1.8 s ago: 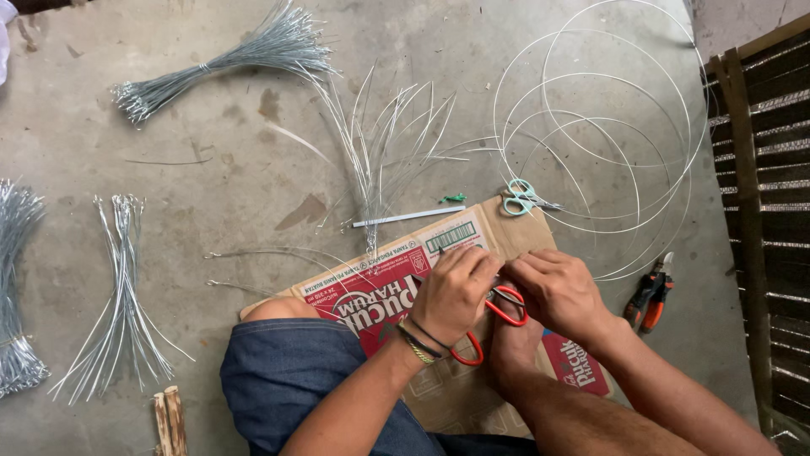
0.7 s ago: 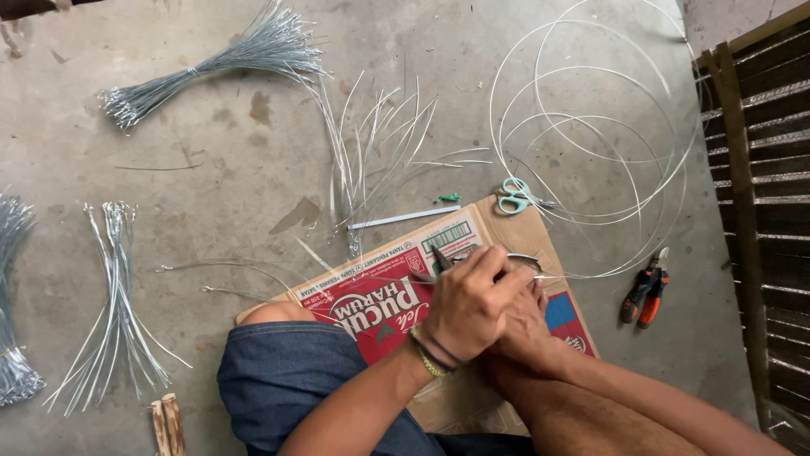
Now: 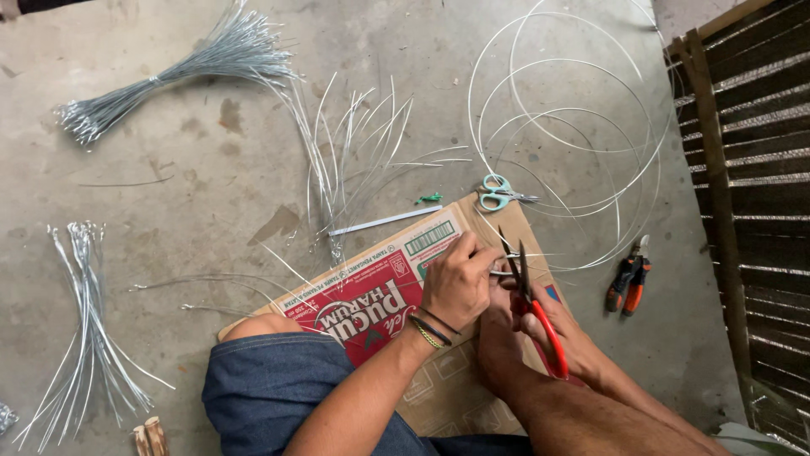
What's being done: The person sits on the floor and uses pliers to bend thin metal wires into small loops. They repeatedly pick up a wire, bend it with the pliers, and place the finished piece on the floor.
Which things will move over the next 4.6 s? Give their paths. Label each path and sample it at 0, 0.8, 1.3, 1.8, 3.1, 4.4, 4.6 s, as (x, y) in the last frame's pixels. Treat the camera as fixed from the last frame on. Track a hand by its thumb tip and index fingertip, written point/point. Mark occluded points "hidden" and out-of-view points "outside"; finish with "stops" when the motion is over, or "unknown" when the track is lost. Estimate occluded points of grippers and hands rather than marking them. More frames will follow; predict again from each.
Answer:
red-handled scissors: (535, 308) (540, 297) (542, 291) (514, 302) (472, 300) stops
large coil of thin wire: (570, 139) (564, 136) (566, 136) (566, 123) stops
left hand: (486, 264)/(500, 252) (498, 279)/(517, 262) (496, 275)/(516, 259) (469, 336)/(490, 305) (461, 256)/(458, 241) (367, 262)/(360, 243) (268, 265)/(266, 260)
right hand: (521, 318)/(503, 283) (518, 306)/(523, 279) (521, 304)/(518, 273) (495, 329)/(488, 293) (464, 279)/(456, 265) (528, 266)/(509, 252) (513, 276)/(499, 270)

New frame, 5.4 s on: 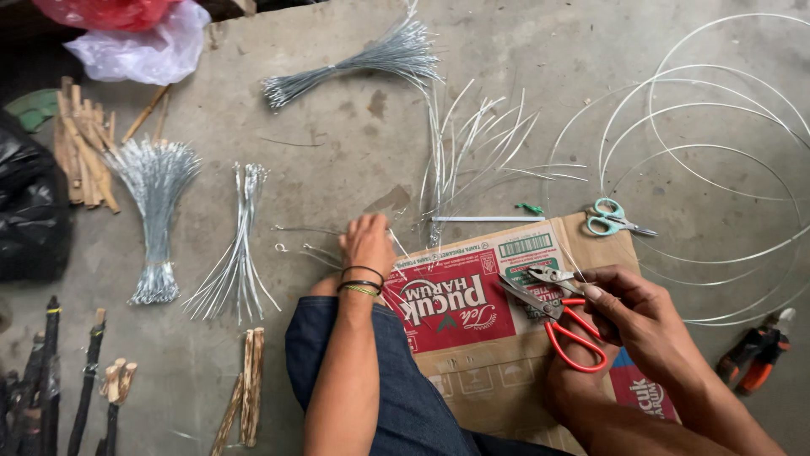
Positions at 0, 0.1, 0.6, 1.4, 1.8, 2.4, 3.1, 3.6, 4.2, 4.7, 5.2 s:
thin wire piece with looped end: hidden hidden (395, 262) (520, 261) (431, 209) (617, 256) (620, 270) (621, 273) (630, 256) (660, 255) (636, 283)
left hand: (388, 239)/(386, 227) (397, 244)/(392, 236) (409, 263)/(405, 255) (435, 247)/(413, 213) (425, 199)/(408, 169) (593, 267)/(598, 233) (596, 278)/(594, 245) (611, 287)/(607, 251) (612, 253)/(592, 250) (653, 304)/(650, 269) (636, 296)/(625, 256)
right hand: (594, 290)/(578, 283) (587, 288)/(573, 281) (577, 275)/(565, 264) (677, 300)/(671, 278) (760, 271)/(758, 248) (680, 318)/(687, 281) (692, 319)/(693, 284) (680, 319)/(671, 281) (626, 304)/(660, 274) (668, 272)/(687, 264) (665, 303)/(682, 292)

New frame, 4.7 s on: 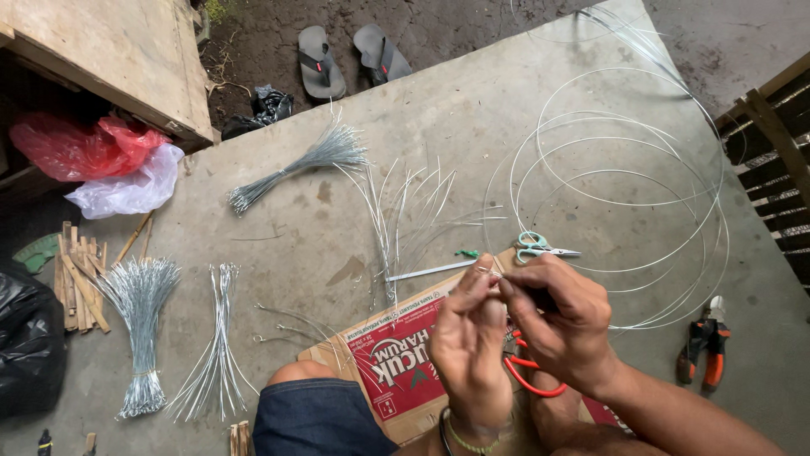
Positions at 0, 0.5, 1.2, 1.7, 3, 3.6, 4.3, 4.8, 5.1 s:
thin wire piece with looped end: (491, 272) (487, 299) (500, 308) (484, 300) (485, 298) (478, 297) (483, 310) (477, 296) (484, 315)
left hand: (493, 311)/(486, 285) (494, 310)/(480, 280) (497, 326)/(493, 308) (481, 300)/(483, 298) (484, 302)/(482, 306) (486, 301)/(484, 301) (491, 313)/(483, 311) (480, 302)/(484, 299) (476, 318)/(477, 330)
right hand: (506, 285)/(511, 275) (509, 309)/(509, 296) (512, 318)/(512, 320) (501, 313)/(508, 307) (490, 312)/(506, 308) (497, 310)/(505, 312) (505, 313)/(510, 318) (495, 315)/(502, 305) (503, 324)/(493, 311)

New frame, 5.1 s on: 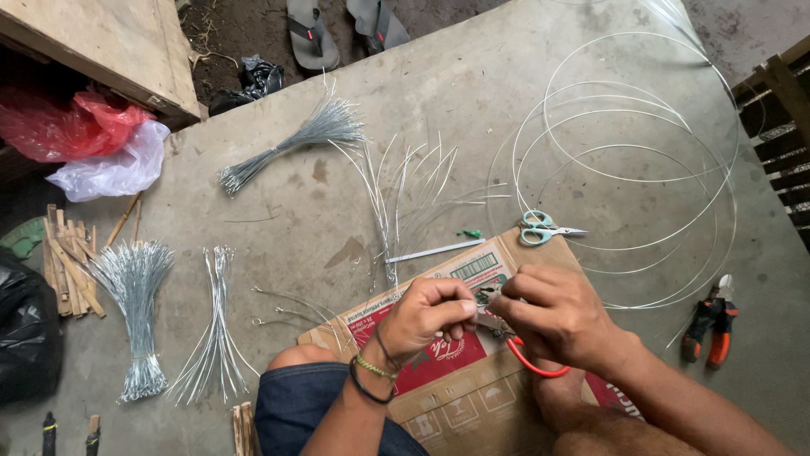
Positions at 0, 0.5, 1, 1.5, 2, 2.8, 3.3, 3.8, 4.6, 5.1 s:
silver metal pliers: (494, 295) (496, 296) (509, 277) (519, 284) (520, 287) (514, 284) (521, 293) (531, 305) (524, 298) (514, 286)
thin wire piece with looped end: (481, 301) (506, 196) (507, 193) (551, 215) (551, 215) (523, 244) (568, 229) (578, 251) (596, 239) (589, 257)
left hand: (473, 304)/(474, 316) (444, 246)/(454, 257) (467, 272)/(468, 279) (502, 292)/(500, 294) (503, 293)/(500, 295) (478, 280)/(496, 302) (505, 302)/(514, 321) (520, 320)/(528, 342) (498, 318)/(495, 299) (490, 293)/(489, 283)
right hand: (501, 312)/(491, 299) (516, 306)/(503, 286) (511, 290)/(515, 276) (503, 285)/(511, 250) (505, 282)/(518, 257) (516, 302)/(511, 268) (506, 319)/(513, 275) (504, 314)/(507, 281) (515, 308)/(515, 288) (510, 305)/(510, 284)

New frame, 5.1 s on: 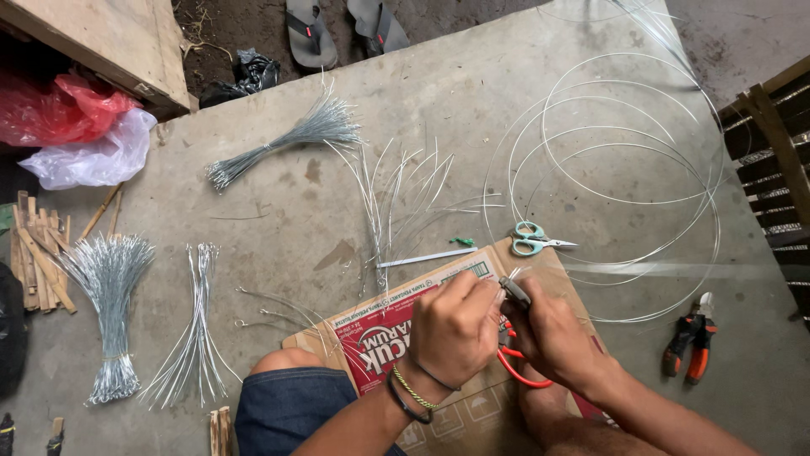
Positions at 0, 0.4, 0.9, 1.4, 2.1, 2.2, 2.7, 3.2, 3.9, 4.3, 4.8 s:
silver metal pliers: (516, 293) (525, 304) (528, 308) (530, 313) (494, 293) (488, 301) (518, 302) stops
thin wire piece with looped end: (595, 267) (594, 291) (618, 307) (612, 274) (542, 274) (492, 248) (597, 311) (487, 291) (452, 292) (414, 293) (435, 301)
left hand: (499, 299)/(498, 289) (514, 309)/(512, 308) (519, 316)/(514, 314) (507, 330)/(512, 309) (464, 271)/(465, 268) (458, 262)/(456, 264) (475, 280)/(478, 278) (467, 274)/(478, 285) (394, 272)/(406, 278) (315, 279)/(325, 283) (311, 288)/(306, 285)
right hand: (511, 312)/(513, 290) (500, 309)/(504, 285) (497, 317)/(509, 288) (513, 319)/(519, 298) (495, 313)/(503, 298) (491, 320)/(500, 305) (503, 297)/(509, 265) (498, 309)/(495, 298) (503, 309)/(498, 301) (512, 319)/(502, 305) (518, 316)/(512, 306)

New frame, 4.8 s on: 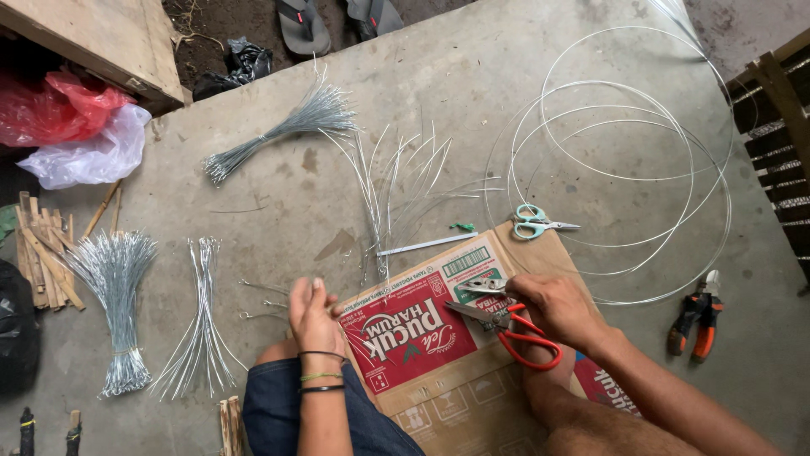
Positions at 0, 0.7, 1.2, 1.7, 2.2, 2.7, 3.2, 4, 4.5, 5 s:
red-handled scissors: (509, 329) (509, 329) (524, 324) (542, 308) (543, 311) (513, 331) stops
large coil of thin wire: (621, 163) (621, 163) (621, 163) (621, 163) (621, 163) (621, 163) (636, 173) (624, 170) (637, 167) (637, 165)
thin wire piece with looped end: (437, 289) (431, 287) (433, 273) (427, 274) (424, 276) (391, 289) (373, 315) (402, 206) hidden hidden
left hand: (313, 279)/(308, 277) (501, 280)/(507, 276) (480, 259)/(496, 250) (501, 265)/(512, 258) (505, 275)/(515, 269) (396, 297)/(403, 293) (397, 336)/(399, 330) (368, 252)/(364, 249) (383, 237)/(372, 223) (383, 255)/(382, 246)
right hand: (521, 301)/(515, 291) (541, 307)/(548, 281) (546, 344)/(545, 325) (530, 331)/(526, 296) (522, 311)/(537, 307) (517, 349)/(515, 322) (558, 244)/(549, 230) (565, 241)/(566, 228) (574, 259)/(572, 245) (575, 267)/(571, 255)

